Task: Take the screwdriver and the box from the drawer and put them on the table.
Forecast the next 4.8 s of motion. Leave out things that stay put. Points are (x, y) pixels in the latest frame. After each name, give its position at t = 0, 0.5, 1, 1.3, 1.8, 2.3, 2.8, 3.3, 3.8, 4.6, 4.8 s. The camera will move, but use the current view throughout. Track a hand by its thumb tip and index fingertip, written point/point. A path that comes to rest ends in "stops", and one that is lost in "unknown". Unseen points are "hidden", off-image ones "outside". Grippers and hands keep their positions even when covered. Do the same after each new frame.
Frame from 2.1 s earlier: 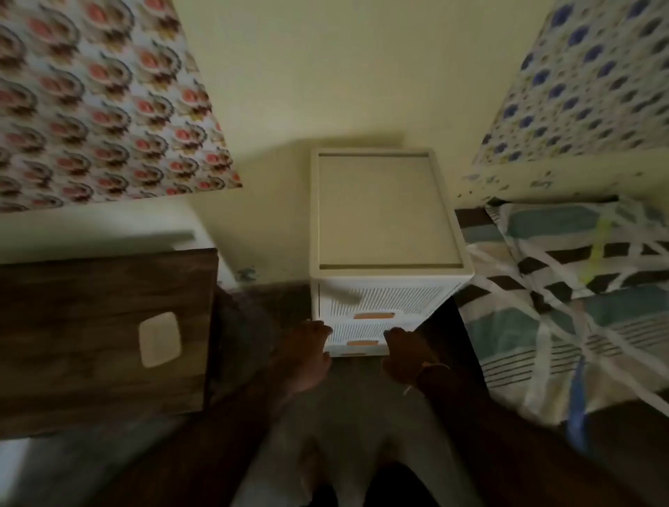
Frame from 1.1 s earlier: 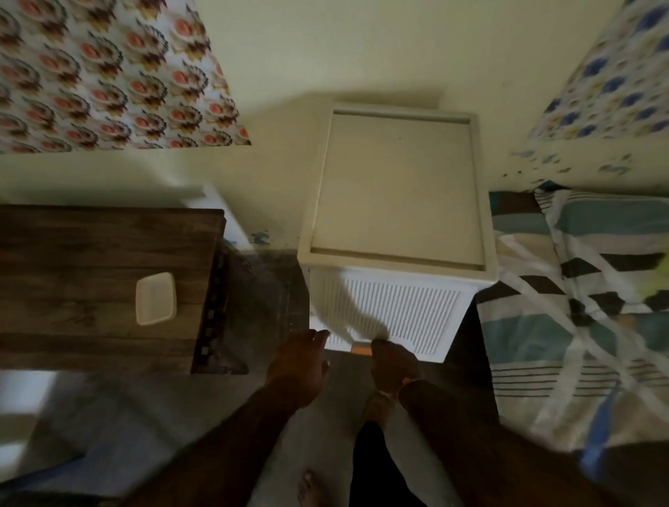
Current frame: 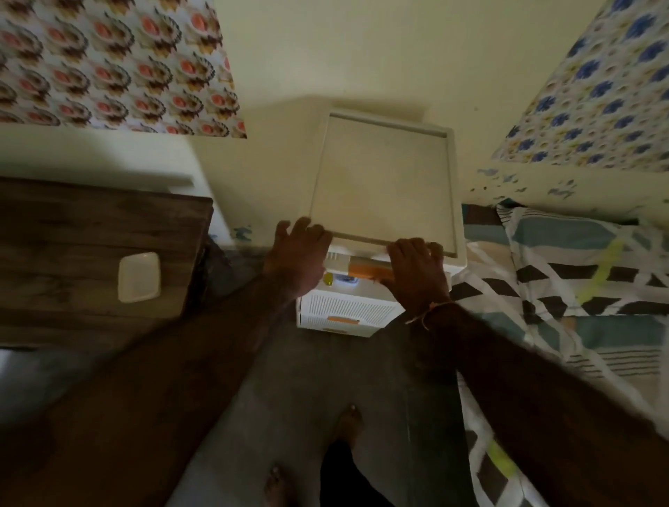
yellow screwdriver: (328, 278) (328, 278) (328, 278) (327, 283) (326, 290) (318, 325) (351, 238) (365, 204) stops
small blue plastic box of batteries: (347, 279) (347, 279) (347, 279) (341, 275) (346, 289) (345, 329) (398, 239) (401, 205) stops
white ribbed drawer door with orange handle: (366, 268) (377, 269) (377, 269) (377, 269) (377, 269) (377, 269) (377, 269) (377, 269) (377, 269) (377, 272) (378, 285)
left hand: (324, 268)/(328, 233) (314, 296)/(308, 283) (324, 305)/(321, 289) (335, 285)/(326, 281) (323, 299)/(318, 304) (307, 341)/(304, 359) (342, 257)/(343, 276) (366, 214)/(355, 219) (367, 215)/(359, 223) (367, 288)/(366, 270) (366, 310)/(366, 296)
right hand: (381, 281)/(395, 255) (362, 301)/(367, 287) (366, 295)/(368, 302) (357, 279)/(360, 289) (360, 302)/(359, 307) (360, 340)/(360, 360) (412, 255)/(408, 263) (413, 221)/(415, 226) (410, 226)/(411, 239) (379, 287)/(381, 274) (380, 304)/(381, 300)

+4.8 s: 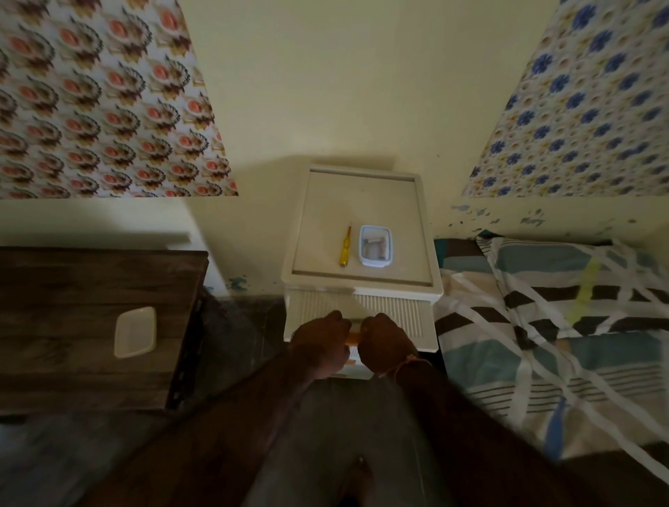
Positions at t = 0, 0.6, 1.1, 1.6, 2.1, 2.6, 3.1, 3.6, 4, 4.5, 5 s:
yellow screwdriver: (346, 247) (346, 247) (346, 247) (346, 247) (346, 247) (346, 247) (346, 247) (330, 243) (242, 250) (34, 347) (8, 358)
small blue plastic box of batteries: (375, 246) (375, 246) (375, 246) (375, 246) (375, 246) (375, 246) (375, 246) (366, 243) (274, 243) (76, 341) (68, 339)
white ribbed drawer door with orange handle: (359, 316) (356, 349) (356, 329) (362, 320) (358, 319) (339, 317) stops
left hand: (351, 342)/(350, 328) (338, 416)/(342, 389) (339, 384)/(338, 354) (334, 350)/(334, 329) (336, 346)/(335, 327) (361, 299)/(364, 290) (349, 253)/(343, 239) (323, 256)/(323, 254) (237, 269)/(241, 270) (28, 382)/(14, 378) (3, 375)/(5, 374)
right hand: (364, 335)/(365, 331) (357, 405)/(356, 389) (353, 385)/(352, 359) (353, 358)/(352, 330) (354, 357)/(353, 329) (355, 310)/(351, 297) (380, 244)/(392, 247) (376, 248)/(373, 258) (289, 256)/(282, 265) (92, 347)/(89, 356) (77, 338)/(92, 339)

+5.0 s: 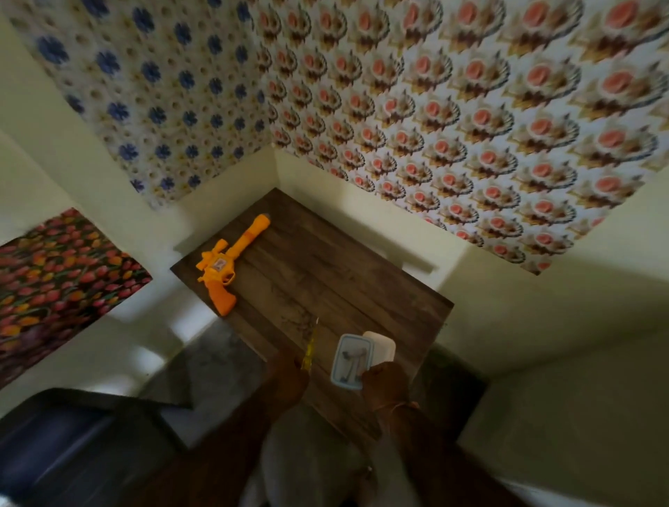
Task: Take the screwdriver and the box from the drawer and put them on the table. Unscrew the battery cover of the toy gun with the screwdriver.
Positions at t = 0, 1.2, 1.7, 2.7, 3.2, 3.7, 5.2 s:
yellow screwdriver: (309, 351) (312, 328) stops
small blue plastic box of batteries: (352, 362) (333, 333) stops
left hand: (307, 371)/(308, 371) (306, 331)/(303, 337) (307, 319)/(302, 320) (321, 230)/(329, 231) (291, 217)/(302, 212) (276, 245)/(280, 250) (201, 263)/(202, 270)
right hand: (365, 373)/(369, 375) (339, 341)/(349, 346) (331, 334)/(339, 335) (344, 231)/(366, 214) (305, 225)/(327, 213) (302, 265)/(319, 257) (216, 315)/(228, 303)

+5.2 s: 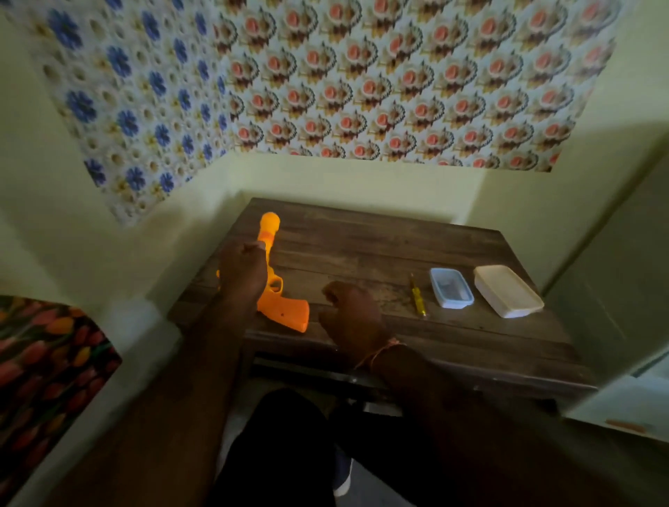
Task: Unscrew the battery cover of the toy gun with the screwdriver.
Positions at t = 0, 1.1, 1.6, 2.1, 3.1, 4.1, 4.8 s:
yellow screwdriver: (417, 298) (417, 298) (417, 298) (395, 280) (364, 290) (361, 290) (363, 298)
orange and yellow toy gun: (266, 274) (328, 272) (319, 271) stops
left hand: (263, 247)/(271, 253) (338, 279)/(351, 284) (331, 275)/(331, 275) (323, 283)/(326, 276) (325, 283)/(326, 276) stops
right hand: (320, 311)/(323, 292) (357, 325)/(361, 295) (409, 307)/(417, 301) (402, 266)/(398, 275) (362, 282)/(365, 286) (357, 288)/(362, 287) (356, 299)/(354, 293)

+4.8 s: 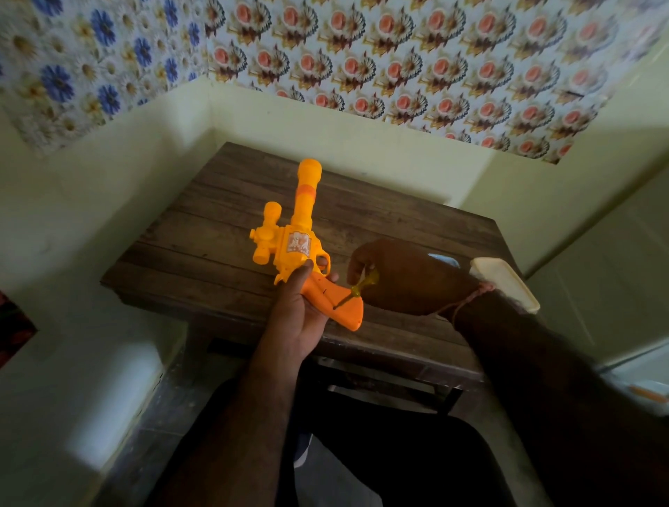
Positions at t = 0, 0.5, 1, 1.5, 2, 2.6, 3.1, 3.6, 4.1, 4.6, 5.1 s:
yellow screwdriver: (359, 285) (358, 283) (354, 280) (357, 286) (355, 284) (354, 292) (353, 288) (344, 279) (358, 280) (354, 272) (353, 277)
right hand: (353, 287)/(350, 279) (354, 282)/(347, 269) (353, 276)/(342, 262) (350, 284)/(345, 273) (349, 279)/(342, 262) (351, 271)/(348, 266) (348, 264)/(347, 260) (327, 257)/(343, 263) (354, 262)/(359, 245) (359, 260)/(357, 235) (355, 257)/(354, 233)

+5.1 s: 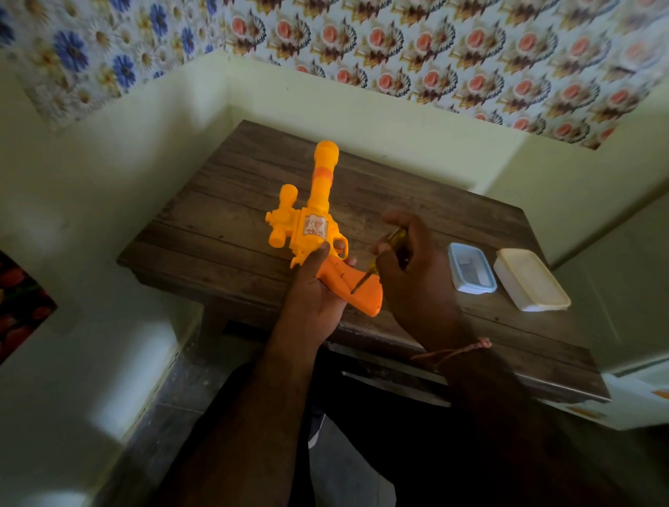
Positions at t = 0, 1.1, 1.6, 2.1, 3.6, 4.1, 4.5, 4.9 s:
right hand: (380, 243)/(380, 218) (364, 251)/(368, 257) (366, 255)/(365, 252) (366, 256)/(358, 236) (365, 257)/(358, 241) (358, 252)/(364, 243) (368, 257)/(361, 241) (368, 258)/(363, 244)

